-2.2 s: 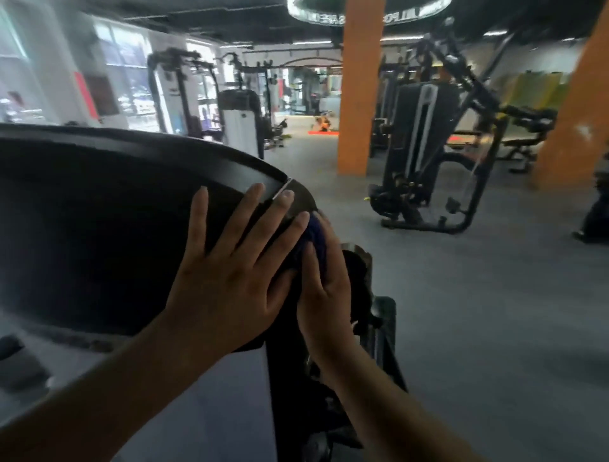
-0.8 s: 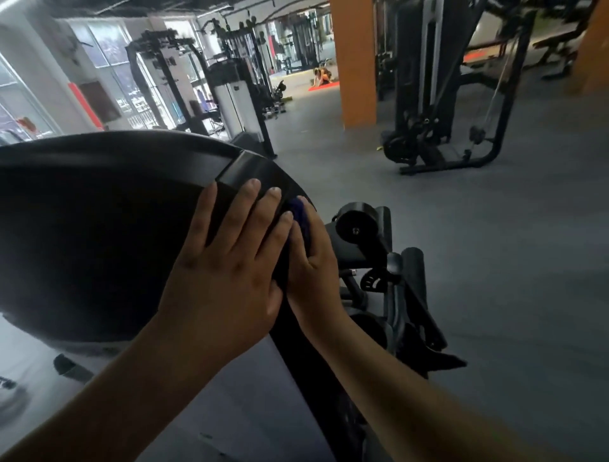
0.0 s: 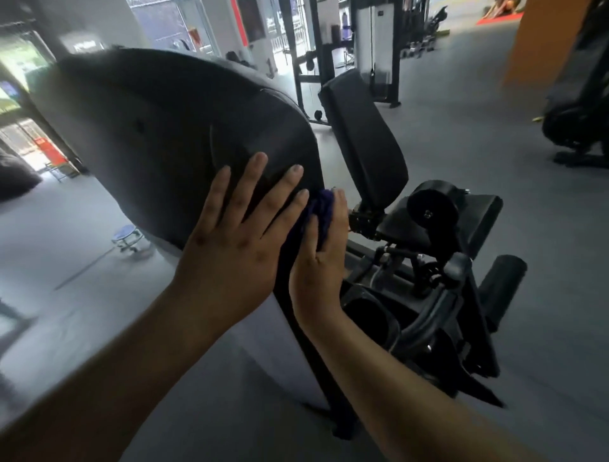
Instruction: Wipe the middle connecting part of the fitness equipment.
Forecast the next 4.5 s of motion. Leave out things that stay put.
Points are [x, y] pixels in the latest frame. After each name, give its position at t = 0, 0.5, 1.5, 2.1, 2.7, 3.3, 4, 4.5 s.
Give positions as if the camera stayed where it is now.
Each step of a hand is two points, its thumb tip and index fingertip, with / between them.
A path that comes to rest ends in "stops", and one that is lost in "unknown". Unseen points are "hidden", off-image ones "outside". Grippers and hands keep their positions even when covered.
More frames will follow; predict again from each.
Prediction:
blue cleaning cloth: [322, 211] [317, 251] [342, 242] [346, 280] [343, 280] [345, 285] hidden hidden
left hand: [279, 228]/[298, 179] [300, 240]/[307, 189] [302, 250]/[313, 201] [309, 270]/[321, 229] [321, 279]/[330, 241] [302, 294]/[318, 259] stops
right hand: [313, 218]/[335, 190] [308, 259]/[333, 231] [335, 246]/[339, 229] [344, 294]/[340, 273] [341, 286]/[338, 271] [341, 302]/[339, 282] [339, 294]/[332, 286] [333, 301]/[326, 290]

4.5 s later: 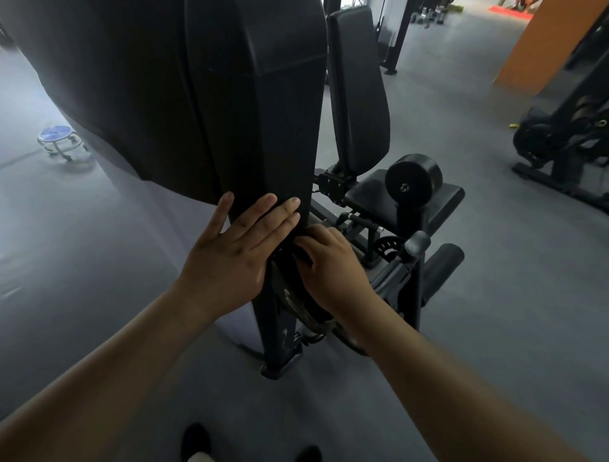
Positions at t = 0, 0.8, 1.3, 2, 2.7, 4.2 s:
blue cleaning cloth: hidden hidden [322, 233] [335, 253] [344, 267] [298, 288]
left hand: [263, 244]/[290, 208] [258, 242]/[290, 211] [281, 260]/[297, 223] [311, 286]/[304, 247] [312, 284]/[306, 247] [252, 291]/[277, 252]
right hand: [297, 252]/[292, 240] [314, 249]/[310, 230] [318, 232]/[313, 228] [334, 259]/[332, 239] [343, 277]/[346, 252] [282, 315]/[282, 285]

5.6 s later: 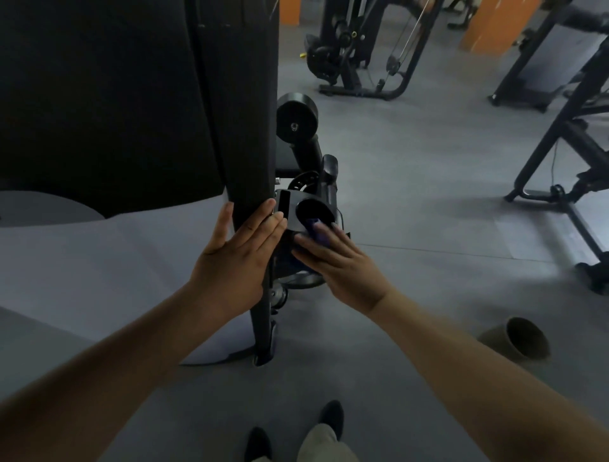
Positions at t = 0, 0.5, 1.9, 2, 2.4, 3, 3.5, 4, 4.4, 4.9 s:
blue cleaning cloth: [313, 238] [328, 230] [287, 210] [288, 207] [295, 202] [311, 204] [324, 202] [302, 197] [294, 190] [306, 182]
left hand: [265, 269]/[279, 216] [298, 259]/[283, 217] [313, 239]/[284, 223] [313, 236]/[284, 222] [316, 224]/[284, 216] [316, 226]/[283, 213] [319, 225]/[284, 212] [317, 219]/[281, 212] stops
right hand: [325, 260]/[298, 244] [326, 245]/[332, 215] [299, 215]/[281, 201] [304, 218]/[282, 205] [307, 202]/[282, 188] [326, 218]/[305, 207] [334, 213]/[314, 196] [314, 206]/[290, 189] [311, 216]/[286, 203] [322, 213]/[298, 196]

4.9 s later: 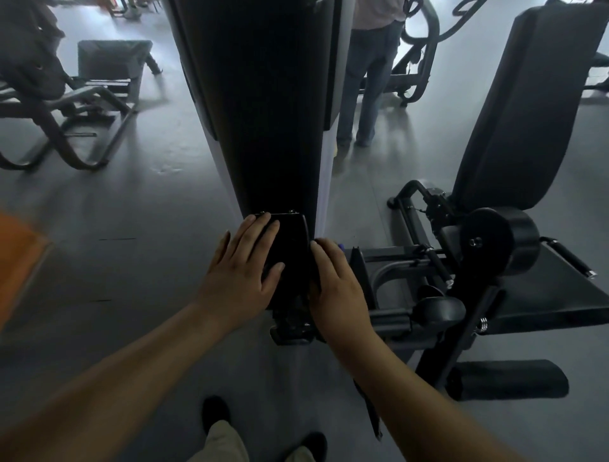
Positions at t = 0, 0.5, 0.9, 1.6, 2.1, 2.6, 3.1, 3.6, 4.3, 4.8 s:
blue cleaning cloth: [341, 250] [337, 262] [311, 274] [287, 268] [285, 257] [265, 226] [289, 220] [306, 223] [277, 261] [264, 244]
left hand: [277, 261]/[270, 221] [277, 262]/[269, 220] [282, 272]/[269, 219] [243, 293]/[261, 223] [240, 281]/[258, 226] [234, 274]/[247, 217] [237, 270]/[246, 217] [239, 264]/[254, 221] [266, 288]/[255, 225] [241, 292]/[242, 223]
right hand: [308, 278]/[316, 244] [305, 292]/[318, 259] [308, 289]/[315, 252] [260, 290]/[269, 270] [260, 277]/[271, 256] [263, 236]/[268, 217] [280, 223]/[292, 207] [305, 232]/[309, 209] [274, 283]/[275, 253] [252, 279]/[252, 247]

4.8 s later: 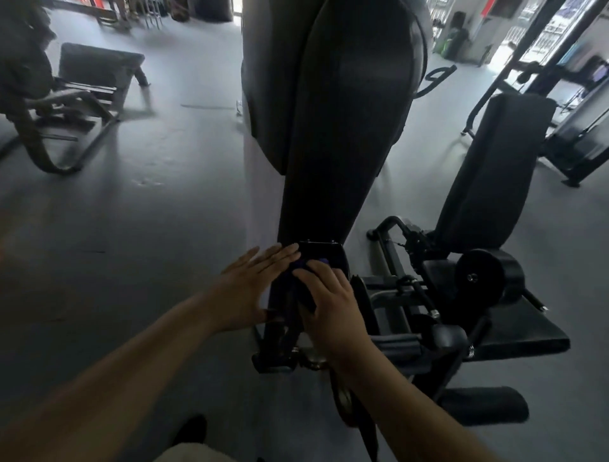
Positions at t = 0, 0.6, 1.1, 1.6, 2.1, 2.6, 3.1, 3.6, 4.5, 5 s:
blue cleaning cloth: [311, 271] [304, 299] [304, 290] [304, 281] [360, 271] [351, 267] [348, 262] [345, 279] [302, 305] [279, 320]
left hand: [288, 315]/[296, 250] [262, 266]/[296, 249] [256, 264]/[299, 249] [257, 268]/[301, 249] [288, 275]/[310, 251] [338, 285]/[340, 252] [348, 281]/[343, 245] [348, 282]/[344, 246] [271, 289]/[293, 259] [255, 293]/[282, 273]
right hand: [299, 302]/[299, 272] [289, 337]/[281, 312] [285, 303]/[280, 288] [284, 308]/[284, 287] [351, 280]/[362, 258] [354, 271]/[349, 258] [353, 268]/[346, 254] [346, 284]/[340, 271] [299, 338]/[302, 331] [278, 320]/[293, 314]

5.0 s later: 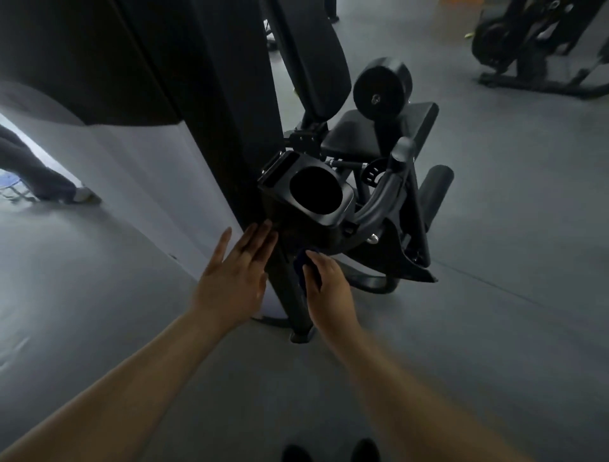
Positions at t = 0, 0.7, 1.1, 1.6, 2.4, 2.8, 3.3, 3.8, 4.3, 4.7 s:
blue cleaning cloth: [306, 265] [295, 237] [291, 234] [283, 250] [292, 261] [304, 273] [302, 263] [299, 275] [298, 266] [299, 266]
left hand: [266, 271]/[269, 228] [264, 255]/[266, 229] [266, 252]/[269, 231] [267, 256]/[271, 233] [273, 269]/[275, 249] [281, 277]/[292, 263] [282, 279]/[293, 262] [284, 280]/[294, 263] [288, 281]/[295, 263] [291, 282]/[296, 262]
right hand: [308, 265]/[310, 250] [282, 249]/[283, 239] [283, 245]/[285, 230] [276, 258]/[279, 246] [287, 270]/[290, 257] [299, 276]/[300, 264] [298, 268]/[299, 254] [294, 280]/[304, 265] [296, 273]/[304, 257] [297, 272]/[305, 256]

